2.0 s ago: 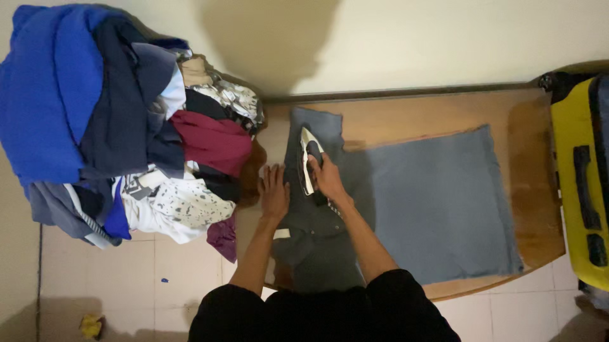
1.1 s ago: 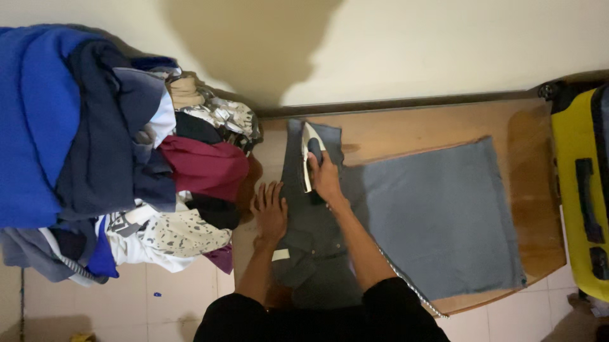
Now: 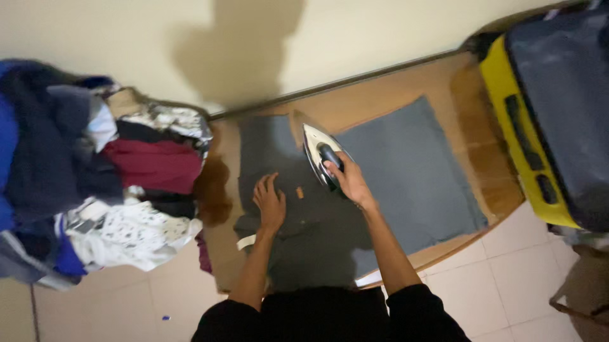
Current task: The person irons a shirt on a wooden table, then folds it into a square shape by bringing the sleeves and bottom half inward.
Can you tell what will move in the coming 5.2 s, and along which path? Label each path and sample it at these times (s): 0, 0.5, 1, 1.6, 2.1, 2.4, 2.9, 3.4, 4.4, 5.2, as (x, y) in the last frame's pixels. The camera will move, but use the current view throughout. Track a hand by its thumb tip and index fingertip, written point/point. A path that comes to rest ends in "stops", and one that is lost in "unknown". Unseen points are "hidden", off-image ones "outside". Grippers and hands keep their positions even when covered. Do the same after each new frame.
silver and black clothes iron: (325, 158) (428, 146) (471, 130) (472, 131) (488, 127) (482, 126) (488, 110) stops
grey polo shirt: (354, 198) (354, 198) (354, 198) (354, 198) (354, 198) (354, 198) (354, 198) (354, 198) (347, 192) (369, 227)
left hand: (281, 193)/(275, 175) (399, 190)/(406, 176) (478, 183)/(482, 155) (469, 187)/(470, 168) (446, 192)/(446, 175) (442, 193)/(443, 175) (384, 208)/(383, 191) (328, 260)/(323, 243) (305, 270)/(300, 270) (313, 310)/(311, 295)
right hand: (328, 164)/(332, 157) (440, 155)/(447, 149) (496, 137)/(495, 136) (513, 121)/(503, 122) (535, 123)/(529, 118) (528, 125)/(526, 118) (441, 196)/(441, 190) (444, 218)/(472, 207) (446, 227)/(445, 223) (492, 240)/(477, 234)

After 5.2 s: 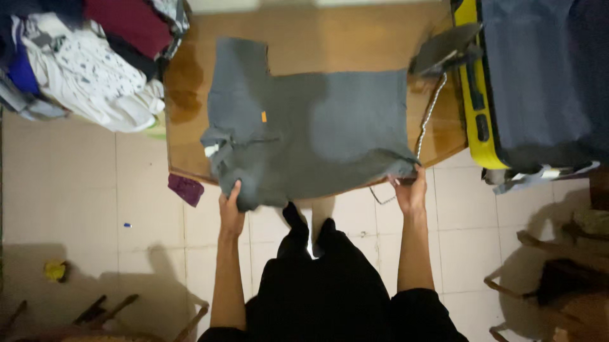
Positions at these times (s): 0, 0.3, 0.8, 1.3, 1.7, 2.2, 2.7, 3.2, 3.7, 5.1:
grey polo shirt: (309, 131) (313, 152) (326, 207) (309, 144) (304, 137) (306, 119) (300, 107) (291, 99) (294, 105) (296, 93)
left hand: (236, 184)/(240, 177) (223, 198)/(227, 194) (179, 216)/(180, 194) (200, 101)/(198, 93) (230, 71)/(226, 68) (226, 62)/(221, 57) (210, 70)/(194, 64) (187, 78)/(185, 71) (227, 45)/(223, 27) outside
right hand: (418, 165)/(408, 161) (432, 177)/(426, 174) (492, 188)/(486, 190) (433, 106)/(423, 107) (395, 80)/(387, 81) (376, 55)/(376, 57) (258, 51)/(266, 42) outside (255, 50)/(250, 32) (250, 34)/(247, 13)

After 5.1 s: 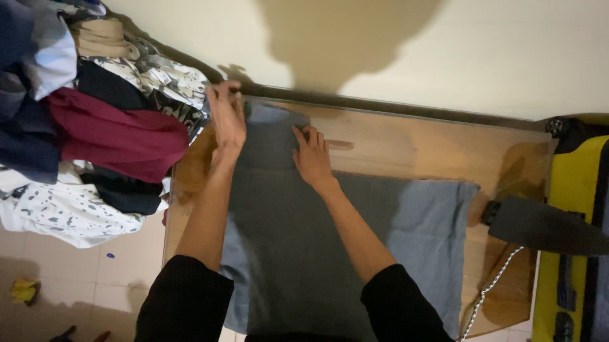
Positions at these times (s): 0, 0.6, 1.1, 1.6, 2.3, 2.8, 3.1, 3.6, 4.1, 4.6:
grey polo shirt: (338, 252) (327, 256) (327, 256) (330, 241) (329, 246) (331, 248) (332, 248) (331, 248) (333, 244) (332, 239)
left hand: (240, 96)/(242, 84) (235, 220)/(237, 205) (224, 291)/(208, 282) (232, 299)/(213, 289) (227, 317)/(222, 302) (235, 325)/(222, 304) (233, 325)/(223, 310) (221, 323)/(215, 316) (226, 304)/(218, 292) (208, 253)/(190, 241)
right hand: (294, 153)/(295, 128) (322, 214)/(325, 202) (297, 309)/(299, 307) (279, 332)/(289, 315) (276, 315)/(285, 308) (272, 338)/(281, 315) (278, 336)/(282, 324) (285, 320)/(286, 312) (292, 313)/(293, 308) (275, 269)/(277, 264)

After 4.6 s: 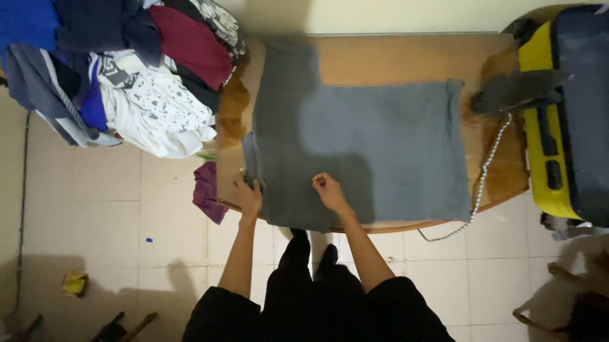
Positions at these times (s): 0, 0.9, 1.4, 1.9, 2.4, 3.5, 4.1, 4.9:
silver and black clothes iron: (519, 91) (519, 91) (519, 91) (519, 91) (519, 91) (519, 91) (519, 91) (497, 82)
left hand: (256, 180)/(240, 171) (283, 182)/(280, 154) (309, 173)/(309, 153) (366, 164)/(366, 146) (418, 149)/(422, 128) (440, 144)/(453, 114) (434, 160)/(446, 135) (411, 157)/(416, 131)
right hand: (315, 183)/(316, 180) (316, 169)/(328, 159) (333, 170)/(337, 163) (409, 158)/(415, 149) (431, 152)/(440, 139) (442, 160)/(460, 142) (499, 127)/(510, 121) (509, 91)/(518, 86)

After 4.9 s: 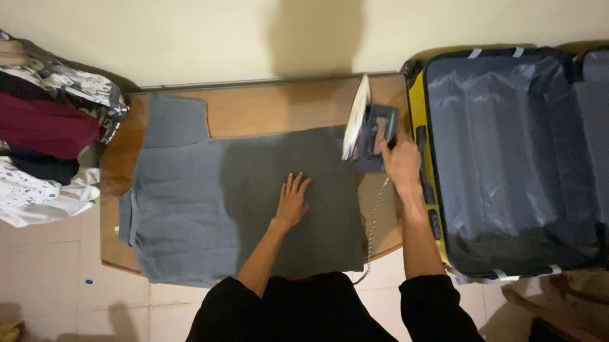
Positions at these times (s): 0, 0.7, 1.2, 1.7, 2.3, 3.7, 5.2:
silver and black clothes iron: (368, 131) (308, 176) (312, 174) (323, 165) (340, 155) (286, 176) (282, 157)
grey polo shirt: (247, 204) (247, 204) (247, 204) (247, 204) (247, 204) (247, 204) (236, 181)
left hand: (306, 206)/(308, 178) (279, 190)/(281, 166) (284, 175)/(288, 147) (299, 173)/(295, 143) (307, 179)/(305, 137) (246, 164)/(240, 149) (217, 131)/(204, 111)
right hand: (383, 140)/(397, 132) (308, 180)/(319, 173) (310, 165)/(312, 176) (321, 158)/(321, 166) (338, 147)/(338, 158) (281, 175)/(284, 183) (321, 126)/(332, 106)

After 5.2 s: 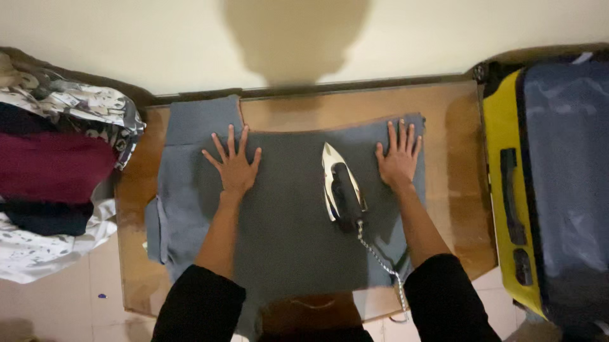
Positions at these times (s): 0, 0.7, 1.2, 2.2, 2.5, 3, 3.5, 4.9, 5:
silver and black clothes iron: (341, 188) (341, 188) (345, 184) (370, 203) (368, 204) (380, 193) (350, 192) (395, 187) (395, 187)
left hand: (260, 150)/(245, 126) (326, 247)/(316, 210) (311, 233)/(312, 197) (323, 248)/(315, 197) (333, 254)/(323, 199) (332, 231)/(316, 184) (328, 240)/(313, 187) (377, 265)/(366, 219) (378, 267)/(366, 219)
right hand: (379, 145)/(393, 122) (393, 201)/(406, 192) (338, 179)/(338, 184) (370, 198)/(371, 200) (367, 202)/(369, 202) (384, 192)/(393, 187) (348, 191)/(350, 189) (405, 243)/(416, 234) (404, 252)/(415, 240)

